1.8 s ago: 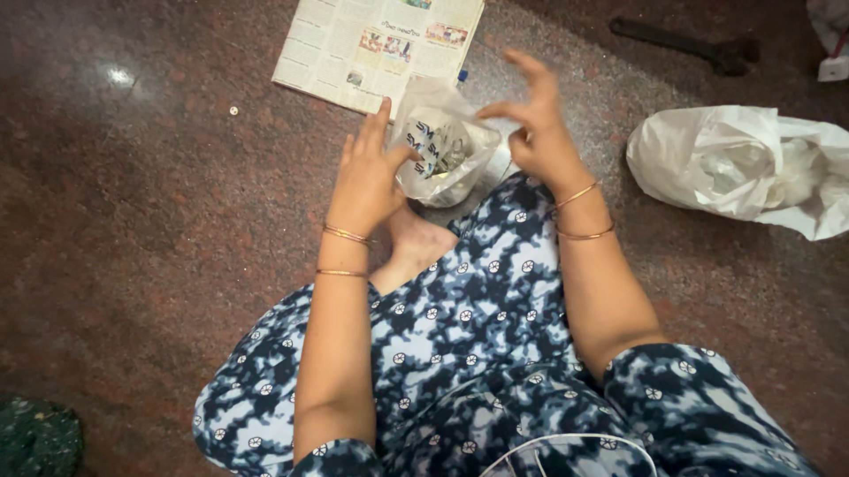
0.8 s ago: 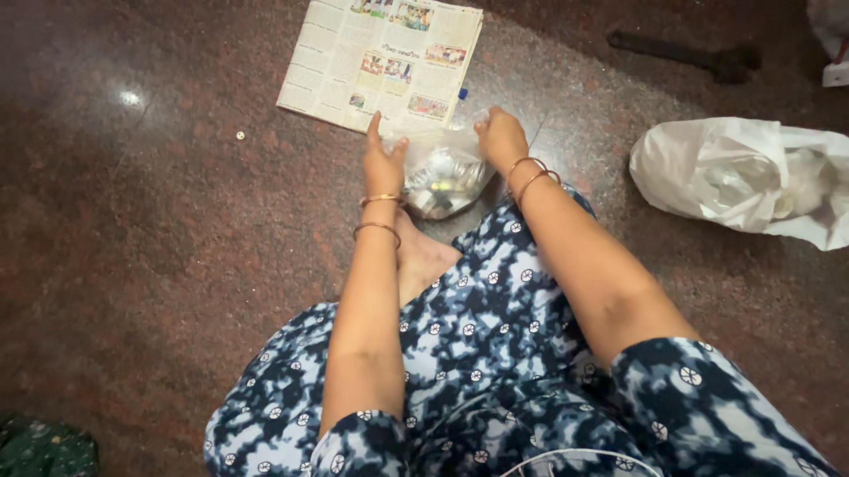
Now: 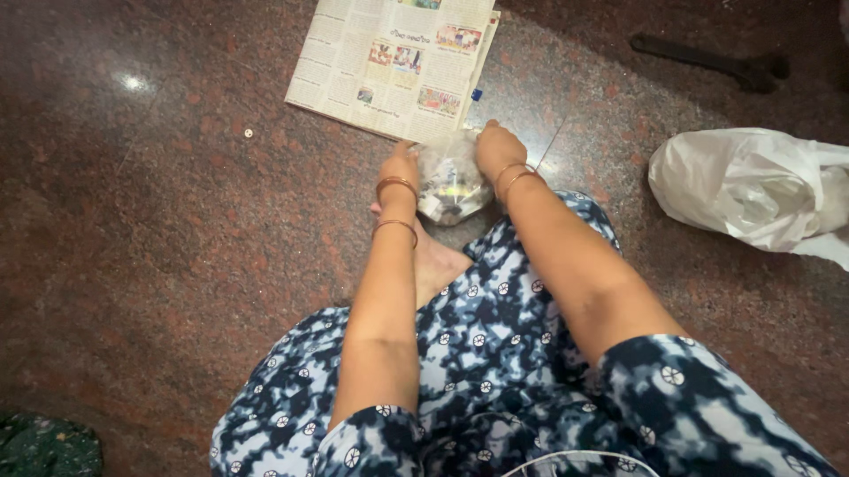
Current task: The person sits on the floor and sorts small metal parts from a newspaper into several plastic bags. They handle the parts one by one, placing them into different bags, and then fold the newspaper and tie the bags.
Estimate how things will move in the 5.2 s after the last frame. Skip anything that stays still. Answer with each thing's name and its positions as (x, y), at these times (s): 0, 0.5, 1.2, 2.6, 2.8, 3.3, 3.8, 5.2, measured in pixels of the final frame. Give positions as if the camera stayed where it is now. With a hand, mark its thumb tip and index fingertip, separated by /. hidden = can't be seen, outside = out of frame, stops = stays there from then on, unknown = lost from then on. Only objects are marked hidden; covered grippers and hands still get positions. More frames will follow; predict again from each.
small clear plastic bag of metal parts: (451, 182) (447, 184) (441, 196) (459, 213) (459, 217) (464, 211) (458, 205) (459, 196)
left hand: (413, 156)/(408, 145) (391, 187)/(413, 163) (388, 166)/(391, 152) (468, 177)/(464, 195) (467, 200)/(453, 189) (459, 193)/(448, 177) (447, 182)/(440, 180) (446, 187)/(453, 174)
right hand: (484, 139)/(491, 136) (503, 167)/(475, 145) (492, 179)/(486, 169) (471, 187)/(469, 175) (462, 177)/(464, 169) (465, 169)/(464, 165) (456, 190)/(470, 156) (471, 169)/(474, 167)

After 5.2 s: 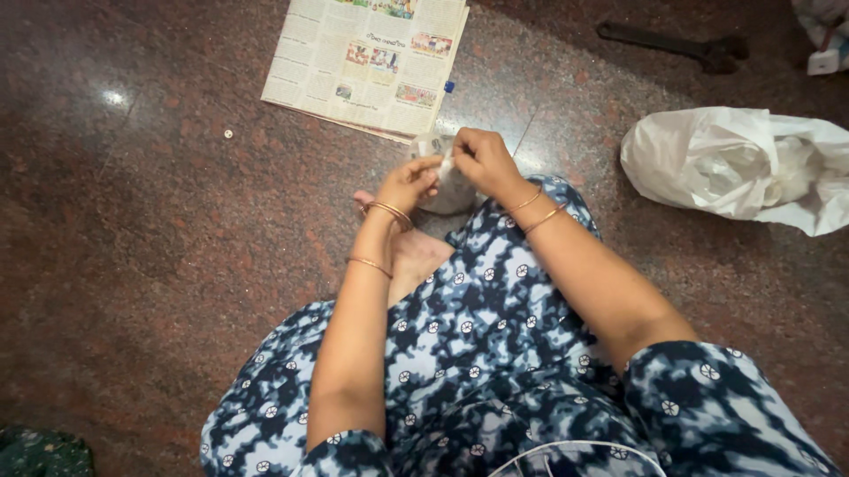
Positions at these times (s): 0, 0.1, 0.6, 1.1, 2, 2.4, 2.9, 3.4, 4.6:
small clear plastic bag of metal parts: (447, 182) (445, 180) (451, 175) (450, 169) (432, 163) (446, 141) outside (770, 191) (698, 180)
large white plastic carry bag: (735, 166) (735, 166) (735, 166) (735, 166) (735, 166) (735, 166) (735, 166) (736, 191) (691, 172)
left hand: (434, 174)/(441, 162) (437, 170)/(443, 163) (446, 160)/(447, 147) (441, 166)/(443, 161) (420, 175)/(419, 154) (452, 184)/(451, 168) (678, 192)/(680, 183) (651, 171)/(664, 173) (623, 198)/(625, 192)
right hand: (457, 154)/(460, 151) (460, 146)/(459, 149) (446, 146)/(442, 138) (456, 126)/(462, 131) (427, 176)/(434, 125) (453, 139)/(468, 112) outside (805, 228)/(826, 200) (720, 195)/(745, 174)

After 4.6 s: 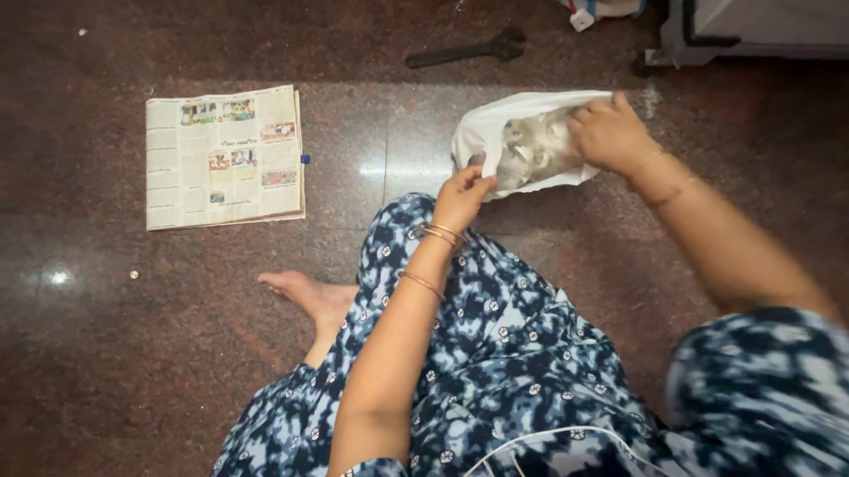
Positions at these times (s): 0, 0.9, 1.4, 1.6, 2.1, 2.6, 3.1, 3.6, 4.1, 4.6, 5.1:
large white plastic carry bag: (533, 142) (545, 144) (540, 159) (518, 184) (533, 179) (538, 167) (524, 227) (495, 198) (487, 184) (504, 181) (511, 189)
left hand: (491, 180)/(494, 176) (501, 189)/(501, 185) (498, 123)/(492, 144) (550, 115)/(545, 135) (493, 125)/(508, 134) (489, 132)/(498, 128) (544, 130)/(569, 151) (504, 198)/(495, 201) (492, 172)/(490, 171) (498, 173)/(495, 167) (514, 200)/(504, 186)
right hand: (562, 151)/(573, 129) (608, 128)/(615, 124) (598, 122)/(609, 120) (573, 143)/(580, 141) (606, 154)/(607, 163) (601, 183)/(621, 175) (555, 189)/(562, 180) (498, 130)/(498, 140) (468, 143)/(488, 144) (506, 189)/(516, 172) (541, 142)/(542, 145)

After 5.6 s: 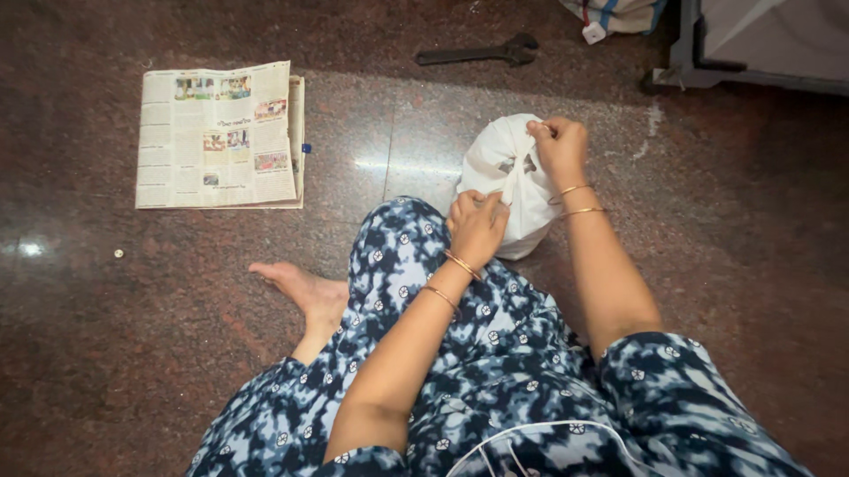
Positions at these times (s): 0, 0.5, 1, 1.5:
large white plastic carry bag: (511, 183) (511, 183) (496, 150) (391, 69)
left hand: (507, 216)/(501, 196) (512, 235)/(484, 185) (311, 263)/(282, 249) (335, 269)/(270, 269)
right hand: (531, 125)/(538, 129) (553, 217)/(585, 197) (470, 222)/(534, 182) (367, 166)/(408, 106)

